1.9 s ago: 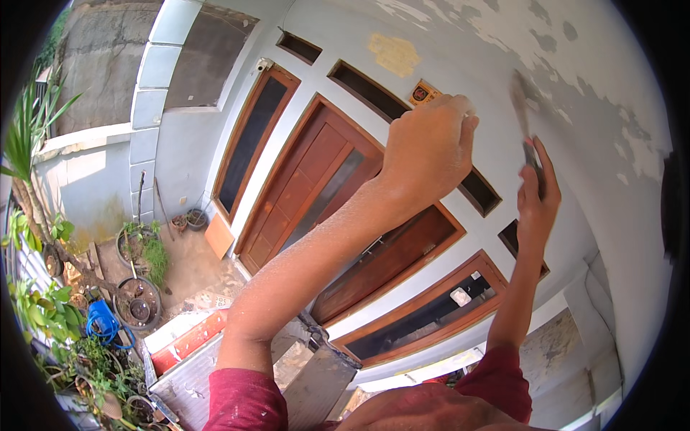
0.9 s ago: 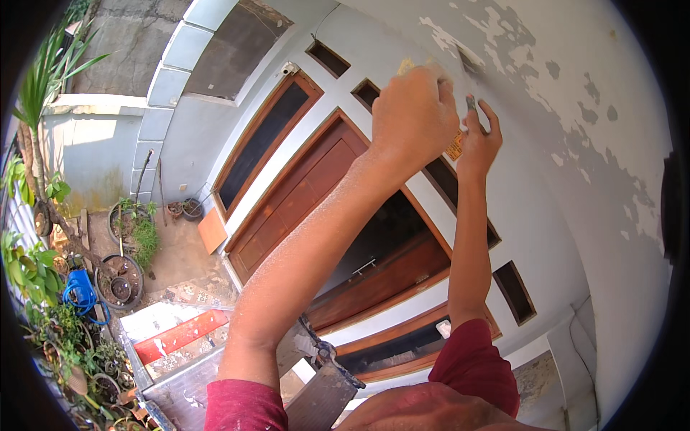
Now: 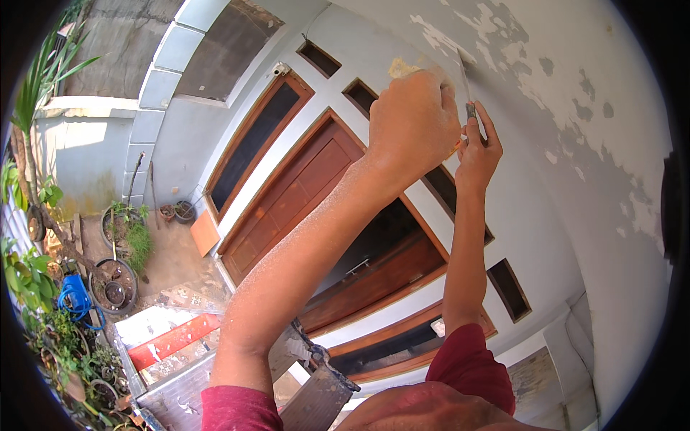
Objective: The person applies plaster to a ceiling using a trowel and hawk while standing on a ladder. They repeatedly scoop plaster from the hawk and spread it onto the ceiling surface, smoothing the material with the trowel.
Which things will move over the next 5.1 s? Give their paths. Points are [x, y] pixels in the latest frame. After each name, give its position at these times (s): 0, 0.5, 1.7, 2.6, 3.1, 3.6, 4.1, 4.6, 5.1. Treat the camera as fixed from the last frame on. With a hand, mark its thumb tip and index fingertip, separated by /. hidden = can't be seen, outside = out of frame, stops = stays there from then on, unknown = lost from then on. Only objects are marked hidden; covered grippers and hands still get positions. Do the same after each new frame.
metal putty knife with dark handle: [469, 97] [460, 87] [444, 64] [385, 54] [463, 226] [540, 219] [562, 186] [564, 197] [547, 159]
left hand: [442, 90]/[442, 90] [439, 89]/[436, 86] [400, 85]/[394, 70] [405, 90]/[390, 64] [457, 199]/[456, 159] [519, 232]/[504, 182] [574, 199]/[546, 151] [565, 183]/[547, 137] [547, 152]/[525, 108]
right hand: [468, 116]/[472, 101] [463, 108]/[468, 94] [448, 82]/[450, 69] [391, 72]/[391, 57] [464, 250]/[469, 230] [547, 246]/[551, 221] [558, 232]/[558, 199] [566, 247]/[570, 208] [548, 207]/[555, 178]

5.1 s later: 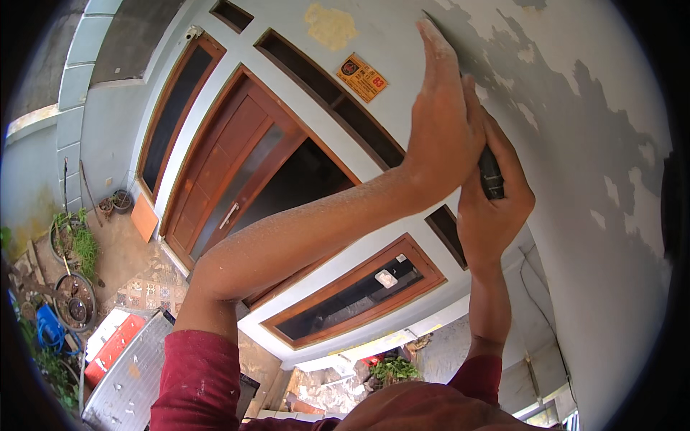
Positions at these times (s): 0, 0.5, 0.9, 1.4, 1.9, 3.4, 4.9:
metal putty knife with dark handle: [470, 97] [476, 128] [471, 98] [460, 108] [455, 101] [450, 89] [427, 68]
left hand: [470, 87]/[429, 27] [472, 105]/[433, 29] [470, 91]/[427, 19] [457, 93]/[420, 19] [450, 83]/[416, 9] [445, 84]/[410, 16] [425, 77]/[379, 14]
right hand: [475, 166]/[484, 125] [468, 187]/[482, 145] [466, 162]/[476, 121] [454, 166]/[466, 126] [444, 157]/[456, 115] [439, 145]/[453, 106] [425, 134]/[438, 97]

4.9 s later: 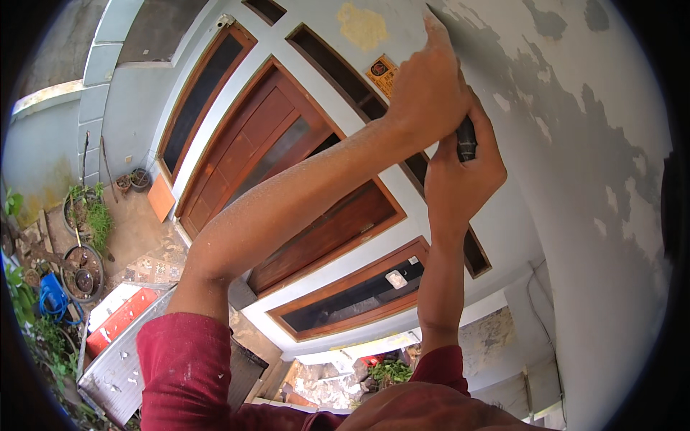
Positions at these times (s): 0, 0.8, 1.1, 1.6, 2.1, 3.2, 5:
metal putty knife with dark handle: [458, 78] [452, 83] [443, 81] [465, 96] [429, 60] outside [174, 330]
left hand: [456, 86]/[418, 22] [453, 73]/[426, 22] [445, 72]/[418, 18] [464, 84]/[437, 26] [429, 47]/[396, 4] outside [145, 402]/[123, 357]
right hand: [453, 138]/[467, 105] [443, 128]/[457, 96] [435, 130]/[451, 98] [448, 137]/[469, 105] [425, 97]/[438, 71] [400, 40]/outside [196, 369]/[183, 343]

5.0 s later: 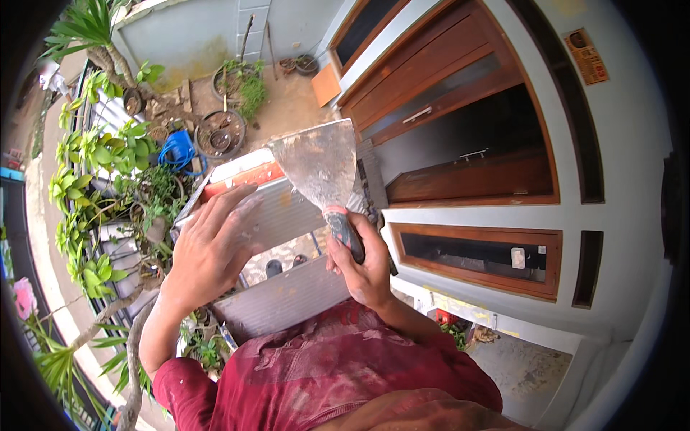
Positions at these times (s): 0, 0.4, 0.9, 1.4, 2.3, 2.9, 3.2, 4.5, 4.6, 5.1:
metal putty knife with dark handle: [330, 192] [309, 180] [315, 181] [320, 196] [300, 253] [282, 242] [297, 198] [432, 268] [465, 281] [557, 406]
left hand: [251, 253]/[257, 201] [244, 227]/[255, 178] [251, 216]/[248, 171] [285, 252]/[284, 219] [281, 259]/[265, 253] [274, 246]/[256, 234] [271, 226]/[256, 216] [308, 209]/[285, 190] [314, 210]/[289, 188] [431, 270]/[417, 235]
right hand: [331, 239]/[332, 209] [311, 225]/[317, 193] [320, 223]/[324, 193] [319, 241]/[327, 208] [307, 273]/[312, 247] [292, 251]/[301, 228] [285, 225]/[297, 202] [429, 267]/[461, 265] [456, 279]/[486, 278] [539, 405]/[557, 405]

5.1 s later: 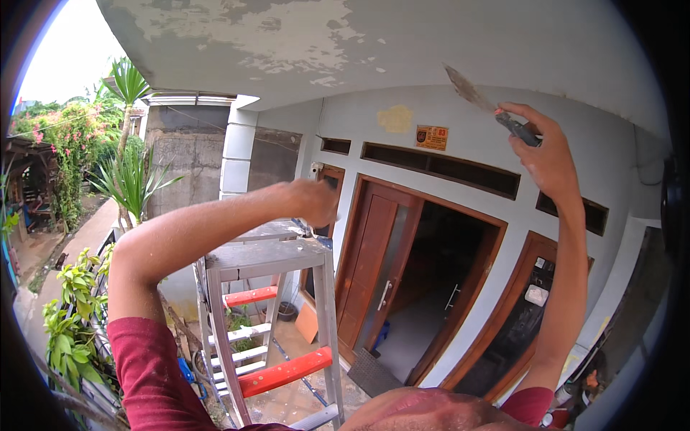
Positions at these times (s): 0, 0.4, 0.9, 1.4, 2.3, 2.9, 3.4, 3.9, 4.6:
metal putty knife with dark handle: [494, 109] [506, 28] outside outside [425, 8] outside outside outside outside
left hand: [338, 223]/[317, 213] [489, 7]/[481, 17] outside outside [421, 1]/outside outside outside outside [372, 0]/outside
right hand: [516, 139]/[504, 112] [532, 50]/[519, 22] [493, 4]/outside outside [434, 19]/[433, 13] [446, 0]/outside outside [401, 13]/[397, 2] [381, 12]/[378, 4]

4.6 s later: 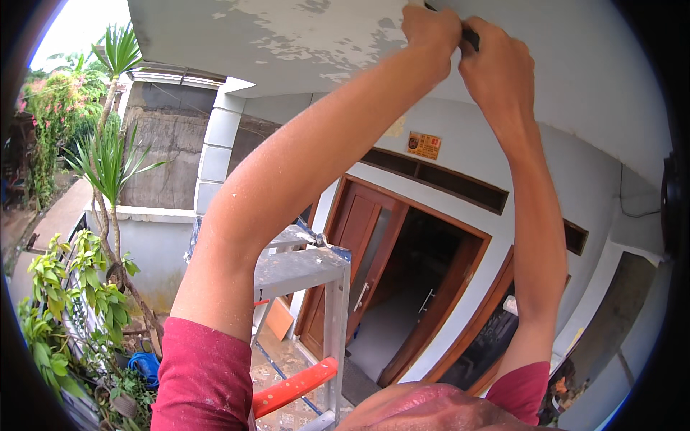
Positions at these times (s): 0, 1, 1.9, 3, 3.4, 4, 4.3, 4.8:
metal putty knife with dark handle: [444, 17] [471, 31] [432, 20] [419, 22] [417, 22] [391, 16] [392, 25] [391, 31]
left hand: [448, 20]/[439, 13] [456, 21]/[441, 16] [423, 14]/[417, 18] [414, 20]/[402, 9] [414, 20]/outside [387, 12]/outside [386, 19]/outside [398, 42]/[377, 23]
right hand: [469, 40]/[464, 29] [485, 41]/[482, 39] [453, 34]/[450, 31] [437, 46]/[437, 39] [429, 39]/[428, 30] [406, 35]/[404, 25] [399, 41]/[398, 32] [403, 55]/[405, 46]

